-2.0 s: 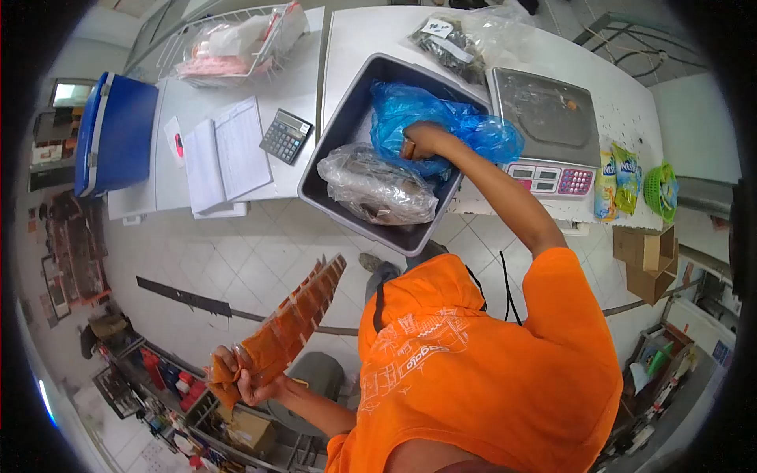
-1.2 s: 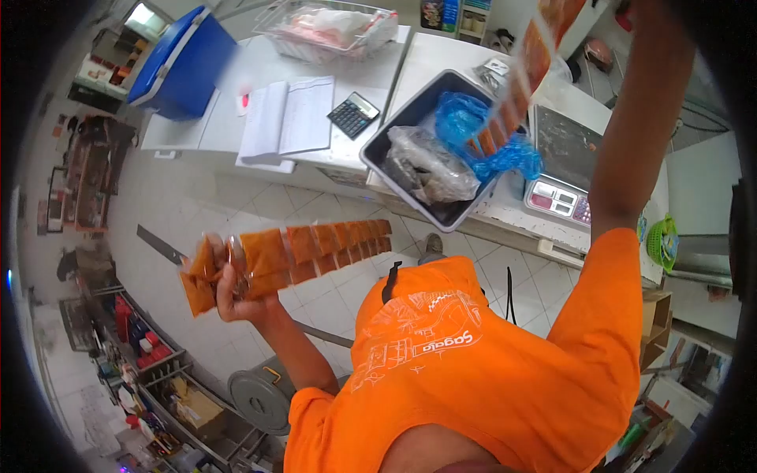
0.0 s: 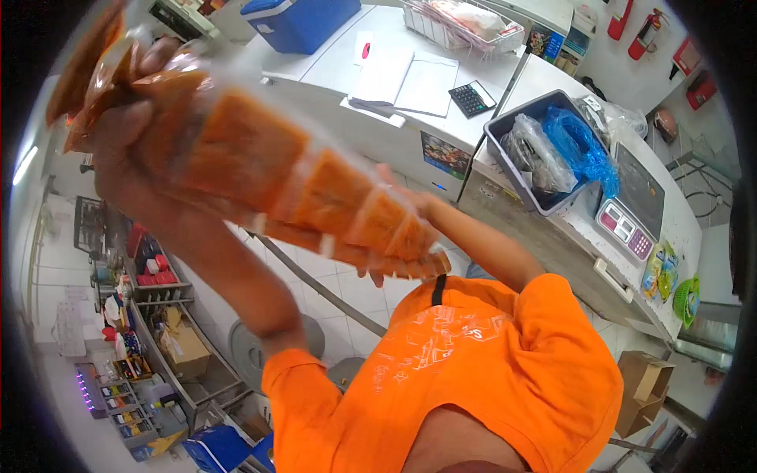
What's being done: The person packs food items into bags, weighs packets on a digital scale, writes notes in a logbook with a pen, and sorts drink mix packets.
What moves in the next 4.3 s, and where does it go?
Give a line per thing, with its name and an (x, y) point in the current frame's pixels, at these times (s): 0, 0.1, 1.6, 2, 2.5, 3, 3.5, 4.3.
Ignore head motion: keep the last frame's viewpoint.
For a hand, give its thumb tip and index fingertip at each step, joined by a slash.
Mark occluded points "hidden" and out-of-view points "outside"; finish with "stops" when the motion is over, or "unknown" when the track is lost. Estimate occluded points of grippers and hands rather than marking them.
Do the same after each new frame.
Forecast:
bundle of orange sauce sachet strips: (254, 171) (303, 201) (487, 271) (491, 290) (577, 199) (622, 170) (622, 147) (567, 144)
left hand: (139, 123)/(139, 59) (155, 126)/(157, 95) (471, 317)/(490, 285) (471, 322)/(490, 298) (584, 173)/(586, 169) (658, 157)/(651, 159) (641, 144)/(639, 139) (564, 124)/(565, 125)
right hand: (368, 210)/(353, 208) (424, 256)/(393, 254) (512, 198)/(486, 204) (556, 226)/(528, 231) (593, 237)/(583, 212) (614, 191)/(615, 178) (622, 187)/(623, 171) (574, 143)/(571, 132)

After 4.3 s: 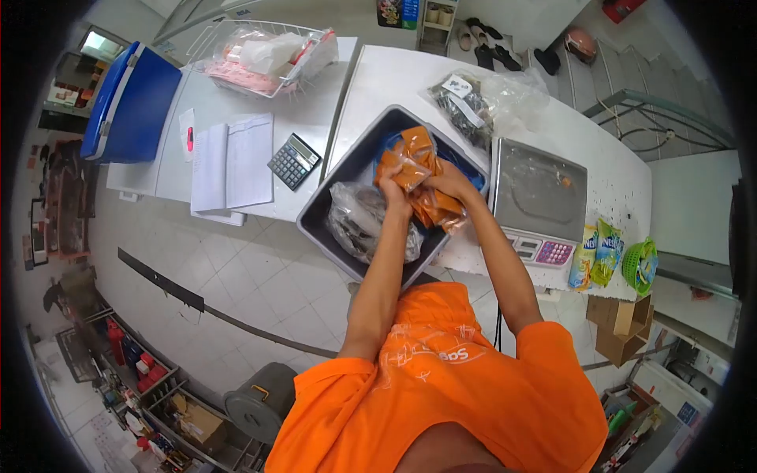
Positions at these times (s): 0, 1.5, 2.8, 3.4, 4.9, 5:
bundle of orange sauce sachet strips: (420, 175) (441, 181) (383, 155) stops
blue plastic bag: (447, 160) (400, 154) hidden hidden (426, 136) (426, 136)
gray plastic bin: (393, 199) (393, 199) (393, 199) (393, 199) (384, 189) (379, 187)
left hand: (399, 166)/(407, 158) (383, 171)/(373, 153) (176, 255)/(177, 248) (209, 257)/(222, 260) (288, 282)/(287, 278) (289, 284)/(287, 281)
right hand: (421, 183)/(418, 162) (449, 189)/(460, 165) (181, 170)/(181, 167) (229, 261)/(239, 261) (426, 236)/(452, 202) (426, 229)/(447, 197)

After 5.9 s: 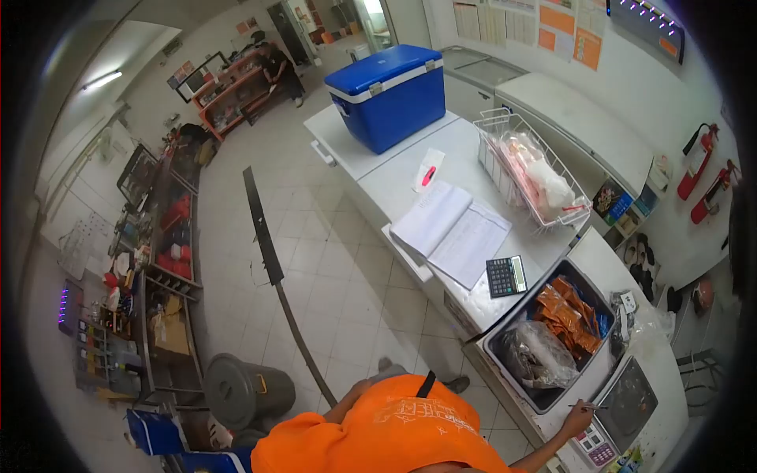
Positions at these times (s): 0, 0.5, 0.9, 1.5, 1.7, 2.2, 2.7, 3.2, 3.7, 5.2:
bundle of orange sauce sachet strips: (568, 313) (568, 313) (568, 313) (568, 313) (568, 313) (568, 313) (568, 313) (568, 313) (568, 313) (583, 344)
blue plastic bag: (601, 322) hidden hidden hidden hidden hidden hidden hidden hidden (565, 310)
green-tipped pen: (588, 407) (520, 383) (444, 285) (428, 221) (424, 218) (422, 217) (423, 219) (445, 261) (483, 259) (471, 232)
left hand: (379, 383)/(378, 381) (342, 341)/(344, 344) (367, 265)/(368, 265) (413, 210)/(422, 197) (412, 211)/(422, 198) (411, 211)/(421, 197) (412, 210)/(421, 197) (412, 211)/(422, 198) (415, 213)/(420, 197) (554, 302)/(564, 290)
right hand: (581, 401)/(586, 405) (530, 361)/(534, 356) (443, 277)/(446, 274) (423, 211)/(426, 210) (420, 208)/(423, 208) (418, 206)/(420, 208) (419, 208)/(421, 209) (436, 253)/(427, 256) (473, 260)/(476, 262) (593, 371)/(595, 364)

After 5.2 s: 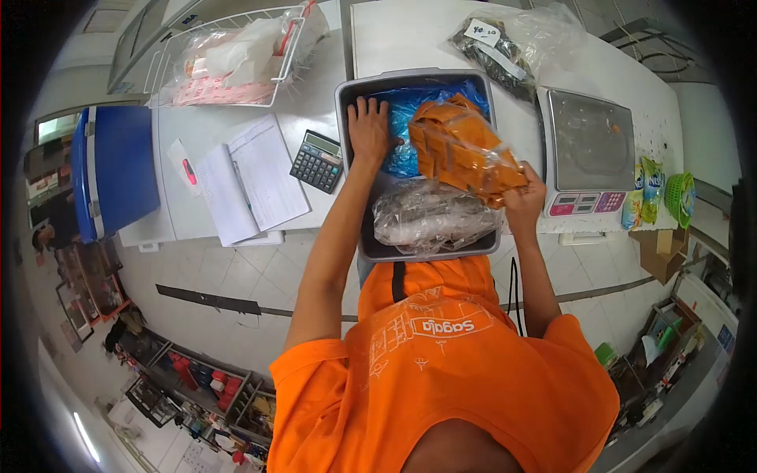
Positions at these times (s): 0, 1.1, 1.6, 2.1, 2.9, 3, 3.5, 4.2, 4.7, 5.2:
bundle of orange sauce sachet strips: (464, 150) (457, 134) (426, 140) (427, 138) (438, 138) (439, 139) (411, 141) stops
blue plastic bag: (408, 124) (401, 109) (416, 100) (416, 98) (417, 98) (417, 98) (420, 102) (413, 86) (423, 89) (420, 91)
left hand: (387, 127)/(382, 107) (416, 135)/(411, 133) (403, 115)/(388, 93) (377, 115)/(374, 93) (378, 126)/(379, 104) (377, 122)/(377, 100) (378, 120)/(371, 99) (390, 132)/(386, 102) (377, 124)/(384, 96) (377, 121)/(377, 97)
right hand: (506, 182)/(502, 170) (392, 133)/(394, 110) (426, 136)/(426, 107) (425, 163)/(433, 109) (369, 120)/(380, 111) (374, 125)/(384, 110) (421, 139)/(428, 130) (429, 128)/(435, 108) (385, 117)/(380, 119) (442, 143)/(439, 131)

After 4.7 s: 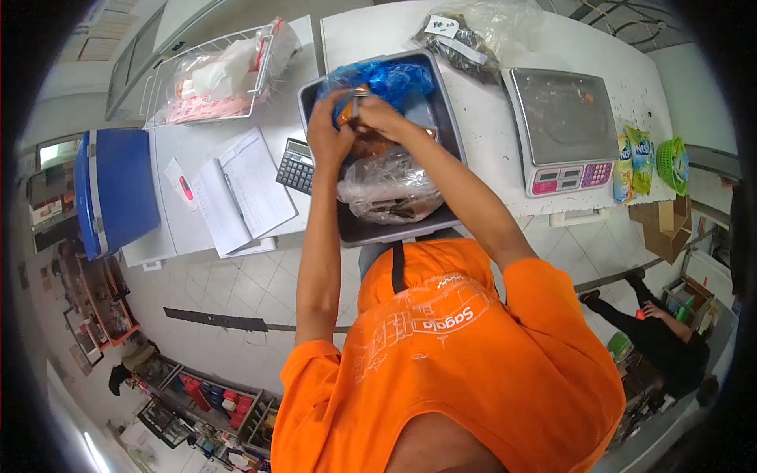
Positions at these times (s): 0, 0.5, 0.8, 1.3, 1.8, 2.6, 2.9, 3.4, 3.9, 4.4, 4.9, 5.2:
bundle of orange sauce sachet strips: (367, 128) (360, 122) (359, 119) (362, 120) (363, 121) (344, 124) (346, 104) (346, 104) (346, 104) (346, 104) hidden hidden
blue plastic bag: (381, 83) (386, 88) (384, 83) (382, 85) (384, 86) (383, 91) (399, 105) (391, 121) (395, 115) (376, 116) (364, 123) (374, 129)
left hand: (343, 121)/(345, 94) (345, 119)/(342, 97) (357, 125)/(346, 99) (346, 117)/(337, 105) (358, 116)/(344, 106) (346, 93)/(321, 93) (349, 123)/(328, 109) (318, 109)/(319, 104) (352, 133)/(343, 130) (345, 128)/(319, 114) (315, 163)/(304, 139) (380, 127)/(355, 91)
right hand: (354, 115)/(349, 117) (414, 136)/(411, 125) (381, 130)/(381, 131) (402, 128)/(412, 122) (389, 136)/(378, 115) (413, 119)/(407, 111) (426, 158)/(425, 142) (413, 129)/(408, 97) (419, 80)/(410, 59) (396, 88)/(371, 67) (340, 169)/(329, 142) (329, 201)/(334, 194)

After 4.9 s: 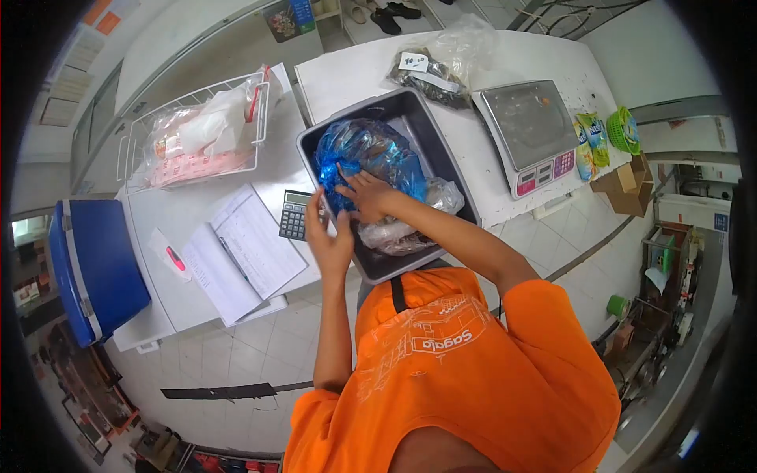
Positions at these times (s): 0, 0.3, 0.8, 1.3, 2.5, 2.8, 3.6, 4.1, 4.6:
clear plastic bag with white label: (440, 71) (440, 71) (440, 71) (480, 39) (499, 175) (517, 175) (510, 154) (515, 142) (507, 139)
bunch of dark sauce packets: hidden hidden hidden hidden hidden hidden (598, 112) (561, 115) (570, 114)
left hand: (343, 206)/(327, 185) (387, 164)/(355, 133) (383, 169)/(353, 143) (495, 88)/(462, 79) (559, 152)/(546, 128) (534, 160)/(503, 126) (504, 126)/(485, 123) (567, 137)/(567, 112) (532, 140)/(533, 129)
right hand: (352, 211)/(336, 186) (363, 241)/(361, 235) (477, 24)/(497, 13) (515, 66)/(496, 37) (492, 174)/(482, 161) (507, 179)/(493, 169) (599, 123)/(592, 98) (561, 116)/(560, 99) (566, 122)/(565, 99)

